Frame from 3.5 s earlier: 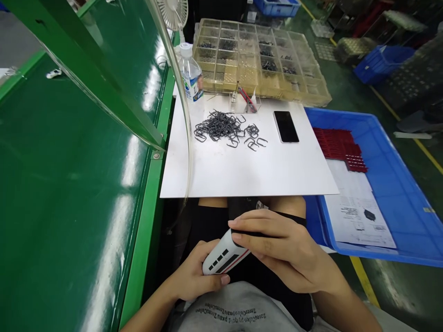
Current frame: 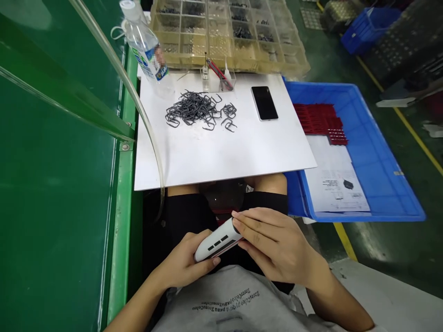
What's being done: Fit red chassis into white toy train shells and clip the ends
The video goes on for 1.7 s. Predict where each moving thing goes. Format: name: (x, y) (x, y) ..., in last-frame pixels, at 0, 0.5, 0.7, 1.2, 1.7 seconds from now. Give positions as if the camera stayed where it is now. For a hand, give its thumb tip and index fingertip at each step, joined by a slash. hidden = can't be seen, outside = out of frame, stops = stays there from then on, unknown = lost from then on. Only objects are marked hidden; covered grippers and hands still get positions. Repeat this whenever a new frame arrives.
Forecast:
white toy train shell with red stripe: (219, 242) (228, 250) (230, 244) (235, 251) (235, 242)
left hand: (220, 258)/(216, 255) (227, 264)/(222, 260) (227, 257)/(225, 253) (226, 265)/(228, 258) (231, 255)/(228, 251)
right hand: (242, 238)/(230, 224) (253, 249)/(241, 234) (248, 249)/(252, 225) (243, 257)/(247, 225) (247, 242)/(258, 212)

